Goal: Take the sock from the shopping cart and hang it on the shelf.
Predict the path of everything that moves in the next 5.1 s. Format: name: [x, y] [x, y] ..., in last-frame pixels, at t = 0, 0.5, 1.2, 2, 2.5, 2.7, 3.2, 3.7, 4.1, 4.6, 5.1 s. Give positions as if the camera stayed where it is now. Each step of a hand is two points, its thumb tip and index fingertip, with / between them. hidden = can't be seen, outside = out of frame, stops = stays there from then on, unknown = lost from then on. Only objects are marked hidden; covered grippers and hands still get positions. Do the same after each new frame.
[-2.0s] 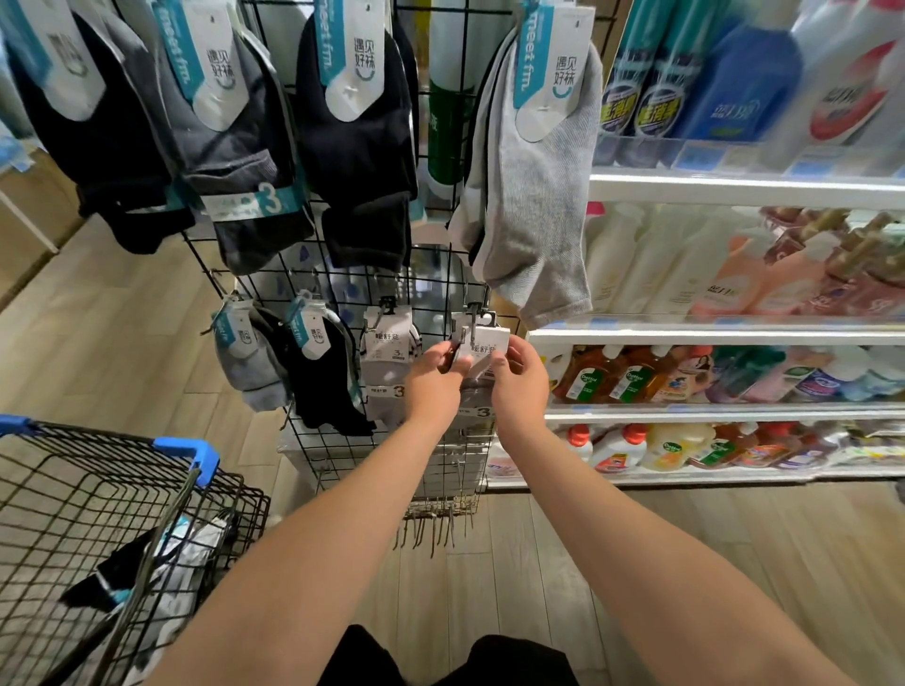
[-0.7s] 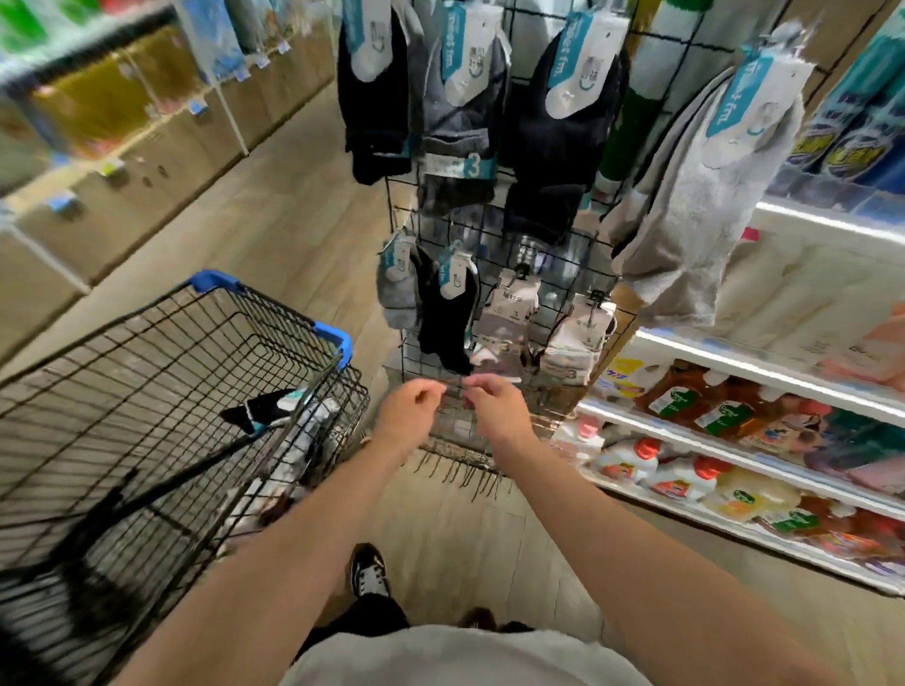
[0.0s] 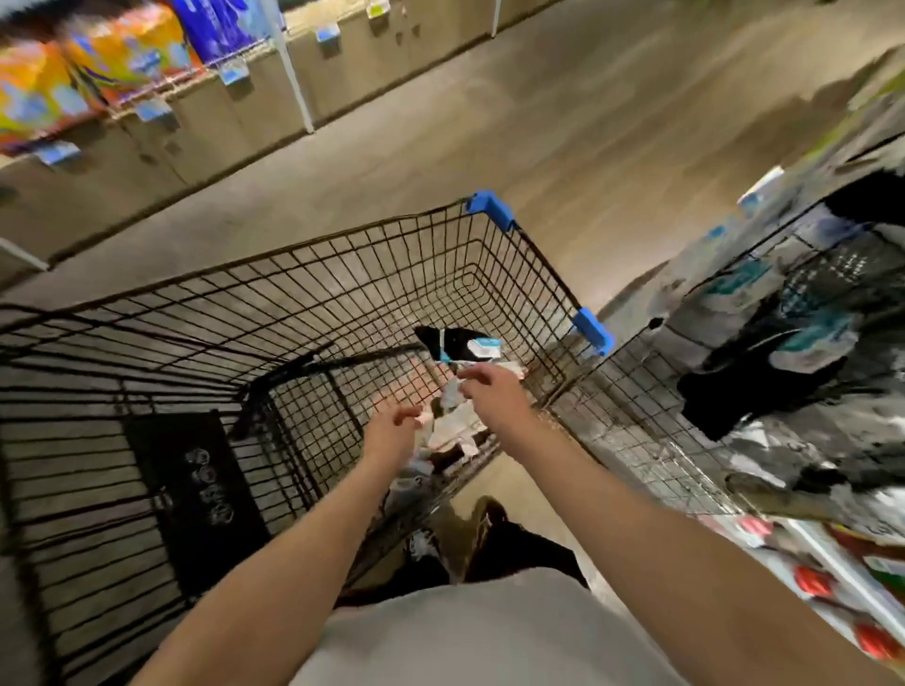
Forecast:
black sock pack with teal label: [455, 344] [455, 344] [452, 332] [453, 356] [459, 367] [449, 352] [426, 317] [426, 319] [446, 318] [594, 398] [623, 434]
gray sock pack with teal label: hidden [462, 391] [462, 391] [481, 378] [492, 371] [476, 345] [442, 316] [460, 319] [482, 335] [642, 444] [661, 464]
left hand: [406, 419]/[418, 413] [432, 356]/[441, 356] [453, 365]/[449, 355] [453, 342]/[438, 345] [454, 355]/[450, 351] [445, 340]/[441, 340] [426, 305]/[422, 306] [420, 310]/[418, 306] [440, 304]/[437, 305] [600, 369]/[589, 385] [625, 423]/[614, 401]
right hand: [467, 383]/[457, 377] [461, 339]/[455, 334] [463, 332]/[477, 330] [470, 347]/[470, 338] [489, 359]/[506, 368] [476, 345]/[498, 321] [436, 321]/[435, 288] [452, 298]/[464, 299] [483, 302]/[484, 301] [673, 397]/[675, 381] [683, 442]/[686, 429]

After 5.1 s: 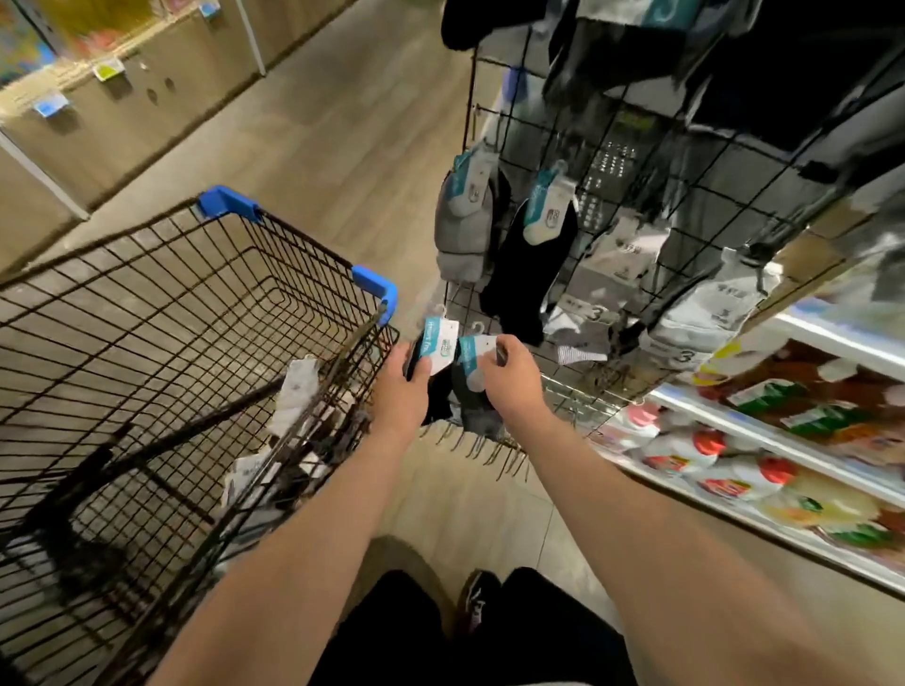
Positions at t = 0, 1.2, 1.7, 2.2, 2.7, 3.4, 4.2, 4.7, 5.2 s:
black sock pack with teal label: [434, 373] [447, 335] [454, 337] [460, 329] [451, 326] [453, 325] [445, 334] stops
gray sock pack with teal label: [478, 385] [467, 344] hidden hidden hidden hidden hidden hidden hidden
left hand: [425, 359]/[413, 344] [438, 332]/[438, 318] [447, 328]/[452, 319] [454, 320]/[458, 309] [444, 315]/[445, 302] [444, 320]/[442, 301] [292, 409]/[307, 397] [170, 510]/[183, 498] [192, 491]/[203, 482]
right hand: [489, 353]/[492, 341] [467, 304]/[466, 291] [468, 327]/[466, 314] [478, 315]/[484, 297] [465, 309]/[470, 291] [468, 324]/[468, 307] [359, 357]/[344, 353] [201, 415]/[189, 416] [225, 457]/[232, 459]

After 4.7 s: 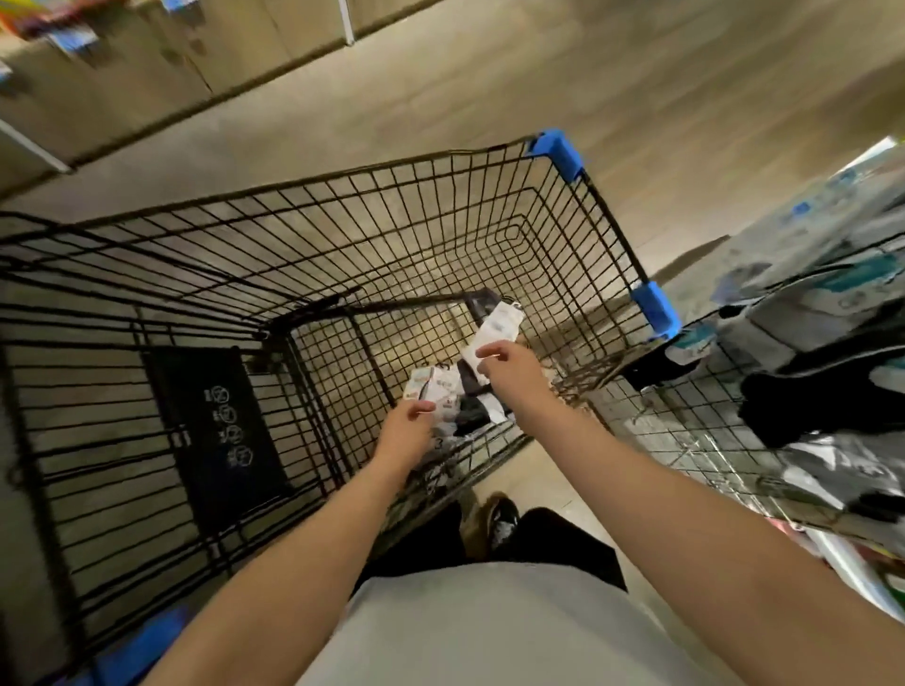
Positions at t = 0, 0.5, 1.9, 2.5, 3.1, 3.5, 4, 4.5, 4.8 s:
gray sock three-pack with white label: [419, 396] [419, 396] [376, 406] [380, 372] [634, 357] [776, 504] [674, 485] [669, 430] [680, 414]
striped light sock pack with white label: [445, 396] [445, 396] [417, 404] [419, 349] [655, 375] [773, 533] [686, 508] [701, 432] [707, 417]
left hand: [427, 414]/[434, 408] [416, 386]/[422, 382] [363, 376]/[363, 380] [367, 347]/[368, 345] [651, 312]/[635, 293] [796, 476]/[786, 470] [681, 465]/[662, 439] [672, 417]/[677, 392] [689, 402]/[698, 380]
right hand: [487, 362]/[474, 355] [445, 372]/[445, 374] [406, 385]/[432, 366] [423, 329]/[425, 314] [720, 350]/[697, 352] [884, 516]/[849, 498] [746, 514]/[753, 496] [725, 443]/[729, 430] [733, 417]/[744, 405]

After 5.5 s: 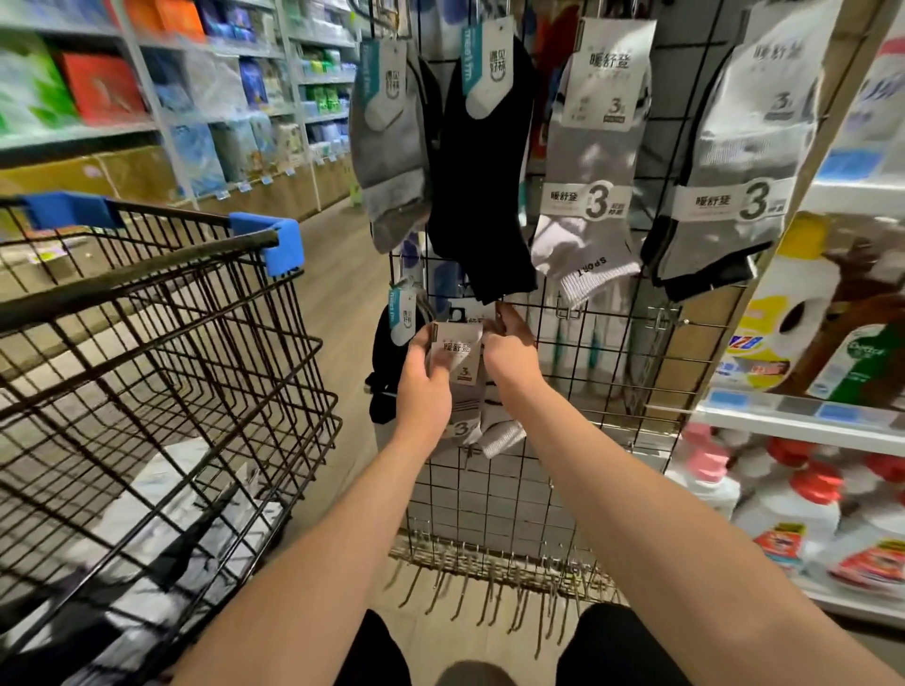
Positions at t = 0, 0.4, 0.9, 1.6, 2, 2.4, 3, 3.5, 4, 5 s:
gray sock three-pack with white label: [458, 385] [466, 383] [480, 380] [476, 369] [468, 365] [467, 340] stops
striped light sock pack with white label: [495, 389] [498, 400] [485, 441] [485, 441] hidden hidden hidden hidden hidden hidden
white and pink sock pack: [141, 506] [141, 506] [141, 506] [141, 506] [141, 506] [141, 506] [141, 506] [141, 506] [138, 503] outside
left hand: [445, 351]/[435, 322] [449, 352]/[441, 324] [465, 336]/[457, 305] [461, 352]/[458, 314] [453, 342]/[443, 318] [378, 311]/[408, 311] outside outside [74, 541]/[102, 541] outside
right hand: [490, 340]/[493, 303] [497, 339]/[504, 304] [494, 337]/[495, 321] [497, 355]/[499, 319] [484, 353]/[491, 331] [443, 267]/[424, 272] outside [44, 438]/[88, 445] [122, 493]/[185, 484] outside

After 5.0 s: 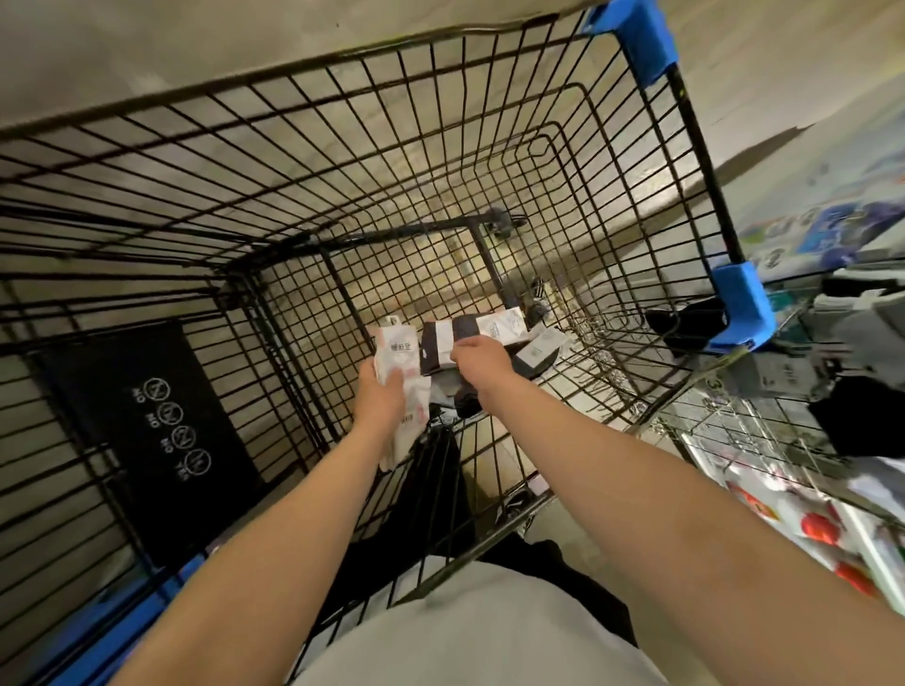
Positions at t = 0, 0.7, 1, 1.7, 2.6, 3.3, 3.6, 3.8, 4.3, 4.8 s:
white and pink sock pack: [403, 389] [455, 342] [431, 334] [428, 334] outside [758, 485] [750, 428] [759, 419] [770, 430] [759, 442]
gray sock pack with striped cuffs: hidden [502, 335] [485, 326] [482, 318] outside [774, 513] [771, 464] [781, 455] [800, 469] [792, 453]
left hand: [395, 369]/[390, 361] [450, 337]/[454, 330] [424, 330]/[425, 321] [424, 324]/[430, 321] outside/[880, 644] [765, 481]/[768, 450] [755, 426]/[759, 393] [758, 418]/[758, 380] [767, 430]/[779, 411] [767, 442]/[774, 426]
right hand: [455, 352]/[450, 345] [500, 332]/[515, 319] [497, 327]/[507, 311] [491, 307]/[502, 296] outside [817, 520]/[811, 505] [805, 474]/[803, 466] [808, 466]/[809, 461] [838, 484]/[835, 473] [825, 467]/[846, 458]

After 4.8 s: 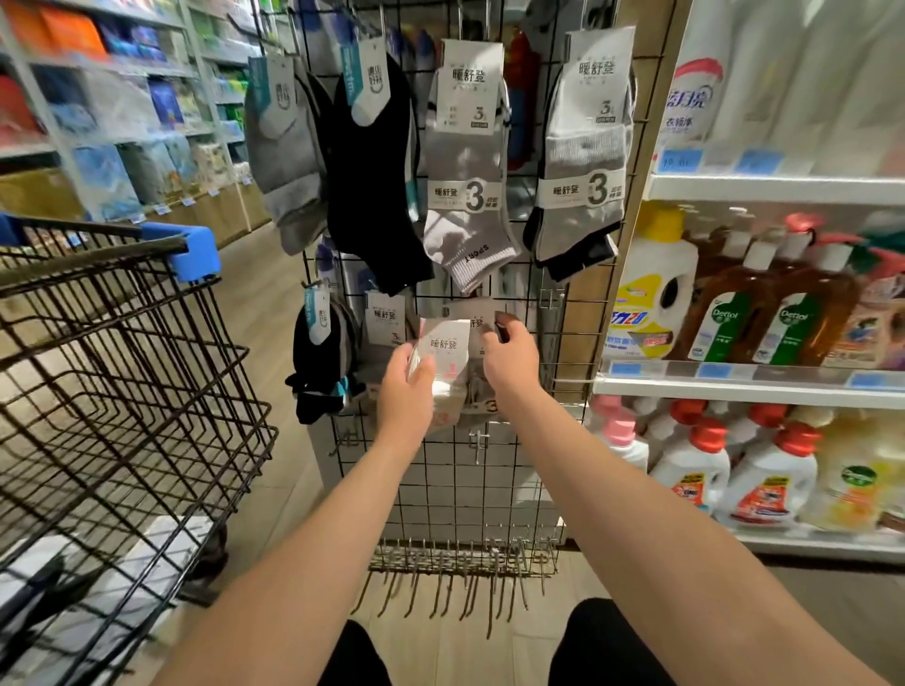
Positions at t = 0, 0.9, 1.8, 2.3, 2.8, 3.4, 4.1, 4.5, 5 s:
white and pink sock pack: [443, 371] [465, 346] [468, 353] [466, 350] [449, 240] hidden hidden hidden hidden
charcoal sock pack with white label: [28, 594] [28, 594] [28, 594] [28, 594] [28, 594] [28, 594] outside outside outside
left hand: [430, 356]/[429, 350] [454, 332]/[444, 324] [450, 346]/[450, 340] [450, 352]/[450, 345] [351, 341]/[367, 345] outside outside outside outside
right hand: [491, 330]/[496, 317] [487, 323]/[485, 307] [482, 343]/[484, 332] [483, 348]/[484, 346] [376, 304]/[362, 321] outside outside/[49, 578] outside outside

